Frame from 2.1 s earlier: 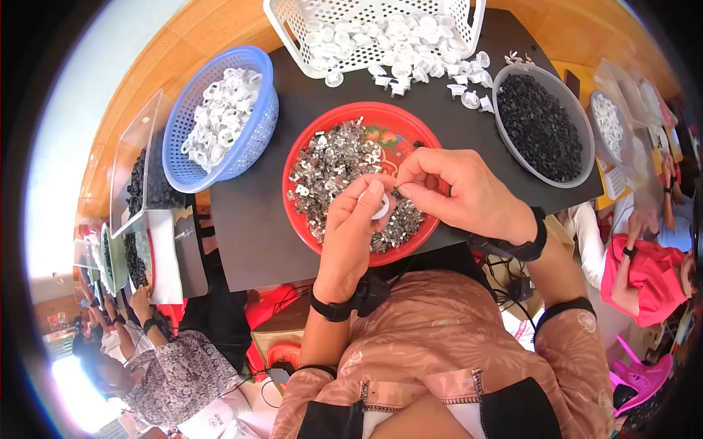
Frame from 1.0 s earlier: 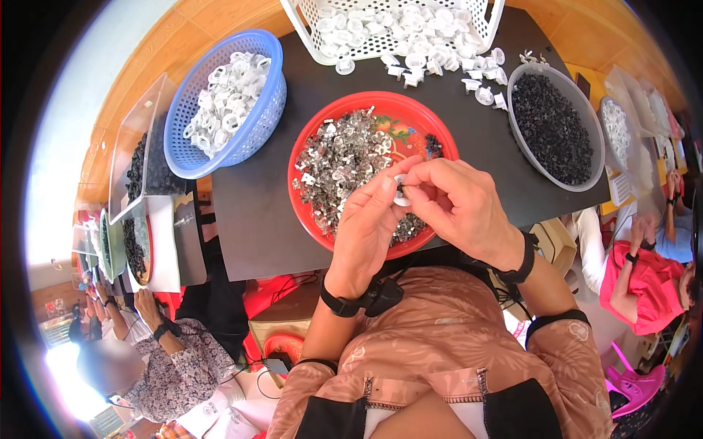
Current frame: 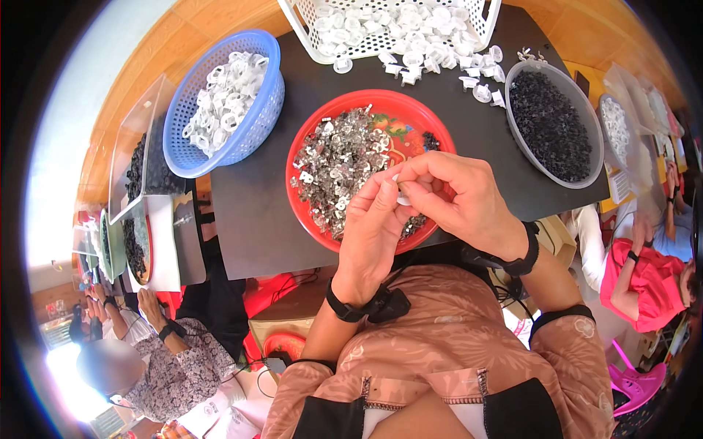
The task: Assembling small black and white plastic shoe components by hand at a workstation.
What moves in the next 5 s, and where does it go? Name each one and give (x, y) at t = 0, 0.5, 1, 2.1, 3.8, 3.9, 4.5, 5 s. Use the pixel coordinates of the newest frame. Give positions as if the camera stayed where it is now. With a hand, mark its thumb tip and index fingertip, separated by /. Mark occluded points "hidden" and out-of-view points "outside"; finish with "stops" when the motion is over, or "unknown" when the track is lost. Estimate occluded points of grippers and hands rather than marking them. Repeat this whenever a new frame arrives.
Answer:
white round plastic housing: (402, 196) (402, 196) (395, 193) (381, 180) (381, 193) (381, 193) (384, 198) (391, 210)
small black plastic insert: hidden hidden hidden hidden hidden hidden (391, 179) (392, 194)
left hand: (386, 178)/(407, 163) (387, 178)/(402, 162) (382, 177)/(395, 158) (363, 174)/(377, 156) (357, 181)/(378, 167) (359, 180)/(378, 167) (368, 177)/(382, 169) (376, 185)/(387, 181)
right hand: (409, 190)/(404, 180) (411, 187)/(405, 177) (404, 186)/(410, 181) (471, 145)/(478, 144) (414, 161)/(420, 154) (415, 161)/(420, 154) (405, 185)/(411, 172) (403, 195)/(402, 183)

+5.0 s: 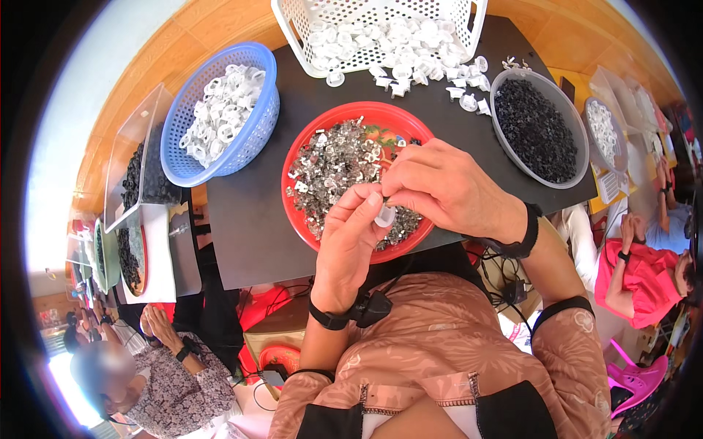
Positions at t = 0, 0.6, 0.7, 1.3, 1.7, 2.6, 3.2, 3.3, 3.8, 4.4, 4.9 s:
white round plastic housing: (384, 215) (387, 212) (386, 212) (381, 213) (383, 215) (394, 213) (388, 215) (386, 214) (340, 113) (355, 21) (369, 21)
small black plastic insert: (386, 199) (385, 195) (384, 194) (381, 194) (382, 197) (395, 187) (385, 195) (383, 195) (379, 118) (371, 18) (368, 17)
left hand: (370, 192)/(380, 187) (373, 189)/(378, 192) (371, 189)/(377, 192) (369, 189)/(374, 191) (370, 192)/(373, 193) (376, 193)/(387, 188) (369, 194)/(378, 193) (366, 194)/(375, 193) (319, 86)/(333, 81) (326, 3)/outside (345, 11)/(375, 4)
right hand: (396, 200)/(395, 188) (399, 199)/(396, 191) (398, 199)/(396, 191) (394, 200)/(396, 192) (395, 203)/(397, 196) (410, 196)/(409, 187) (402, 201)/(397, 190) (400, 199)/(394, 189) (363, 90)/(361, 80) (389, 23)/(392, 14) (385, 26)/(389, 15)

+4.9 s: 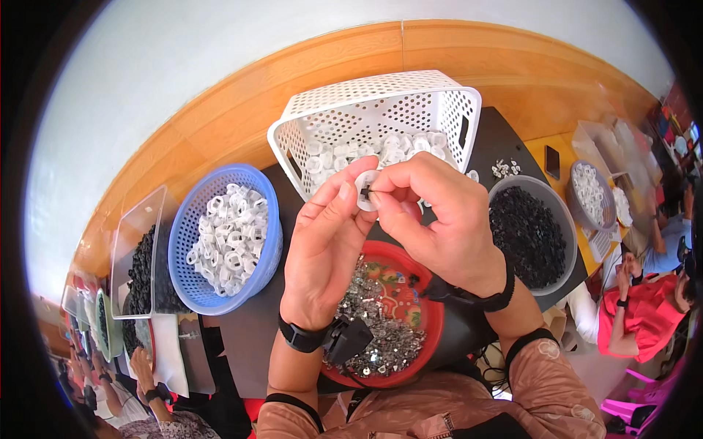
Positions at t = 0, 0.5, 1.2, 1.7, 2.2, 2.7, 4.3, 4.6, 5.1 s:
white round plastic housing: (367, 190) (366, 185) (383, 188) (371, 188) (402, 195) (390, 180) hidden (351, 227) (362, 216)
small black plastic insert: (366, 192) (368, 193) (371, 192) (373, 191) (408, 194) hidden hidden hidden hidden
left hand: (344, 184)/(371, 161) (348, 195)/(357, 164) (373, 190)/(380, 165) (350, 186)/(366, 167) (385, 185)/(402, 172) (358, 179)/(367, 155) (354, 187)/(372, 196) (352, 184)/(363, 191) (347, 178)/(369, 188)
right hand: (383, 201)/(387, 191) (385, 202)/(384, 193) (395, 196)/(398, 190) (389, 200)/(393, 189) (413, 203)/(419, 195) (454, 272)/(461, 267) (387, 204)/(385, 191) (384, 196)/(390, 191) (386, 195)/(395, 187)

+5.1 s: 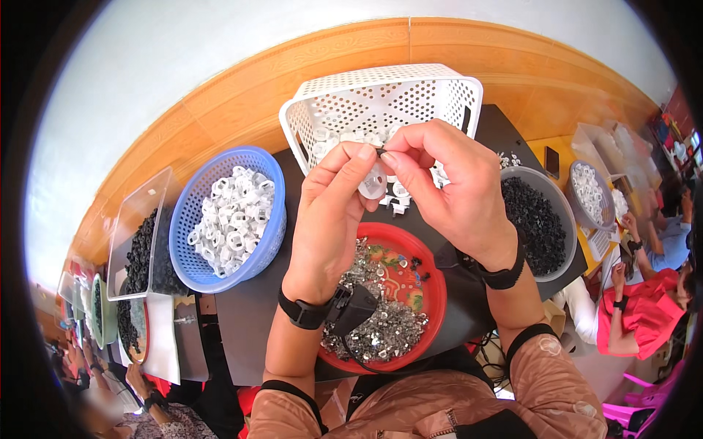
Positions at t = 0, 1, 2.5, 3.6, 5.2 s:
white round plastic housing: (372, 182) (377, 152) (385, 148) (366, 149) (449, 249)
left hand: (360, 145)/(380, 156) (357, 147)/(381, 123) (374, 150)/(387, 129) (340, 144)/(355, 131) unknown
right hand: (396, 162)/(405, 154) (392, 162)/(402, 151) (394, 160)/(394, 154) (395, 154)/(396, 144) (461, 262)/(463, 250)

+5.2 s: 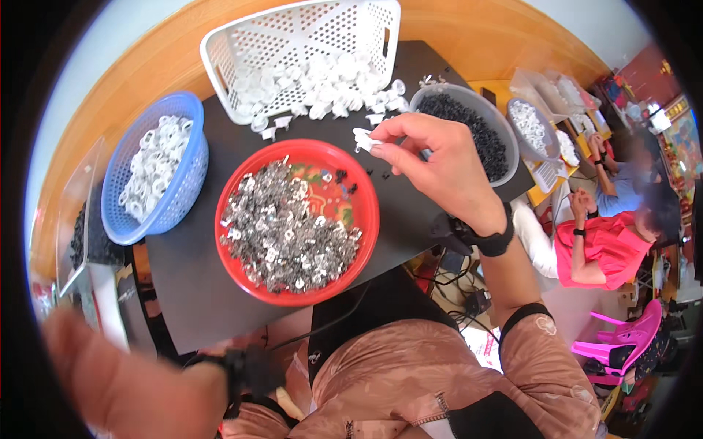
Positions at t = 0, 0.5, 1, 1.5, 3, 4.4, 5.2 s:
white round plastic housing: (365, 140) (303, 234) (289, 244) (285, 237) hidden (268, 78) (267, 74)
right hand: (379, 151)/(381, 142) (331, 245)/(325, 230) (339, 169)/(339, 165) (320, 170)/(322, 168) (339, 30)/(326, 29) (305, 44)/(308, 49) (275, 77)/(281, 80)

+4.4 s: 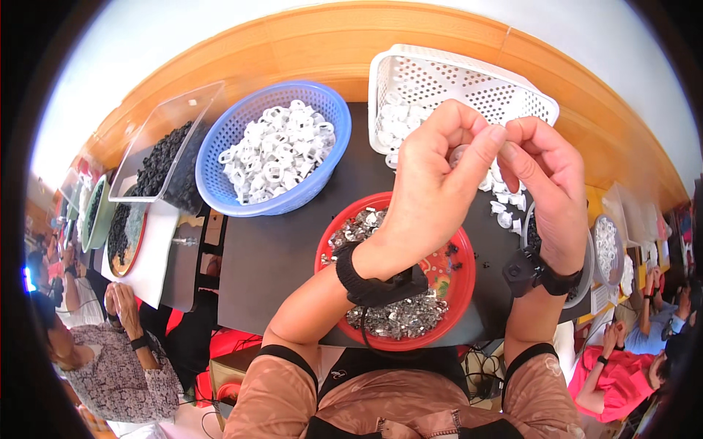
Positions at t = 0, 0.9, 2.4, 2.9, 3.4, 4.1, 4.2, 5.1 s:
white round plastic housing: (459, 157) (450, 142) (459, 127) (462, 124) (464, 129) (468, 141) (466, 145) (470, 159)
small silver metal clip: hidden (454, 152) (477, 124) (474, 126) (474, 125) (472, 124) (472, 124) (484, 133)
left hand: (496, 134)/(489, 142) (449, 108)/(466, 104) (441, 106)/(461, 103) (447, 109)/(464, 103) (450, 111)/(469, 106) (456, 119)/(472, 110) (457, 120)/(472, 114) (476, 133)/(485, 130)
right hand: (505, 145)/(503, 148) (464, 158)/(465, 161) (487, 135)/(492, 134) (486, 137)/(491, 135) (486, 137)/(493, 136) (485, 138)/(493, 135) (485, 139)/(492, 135) (510, 158)/(514, 155)

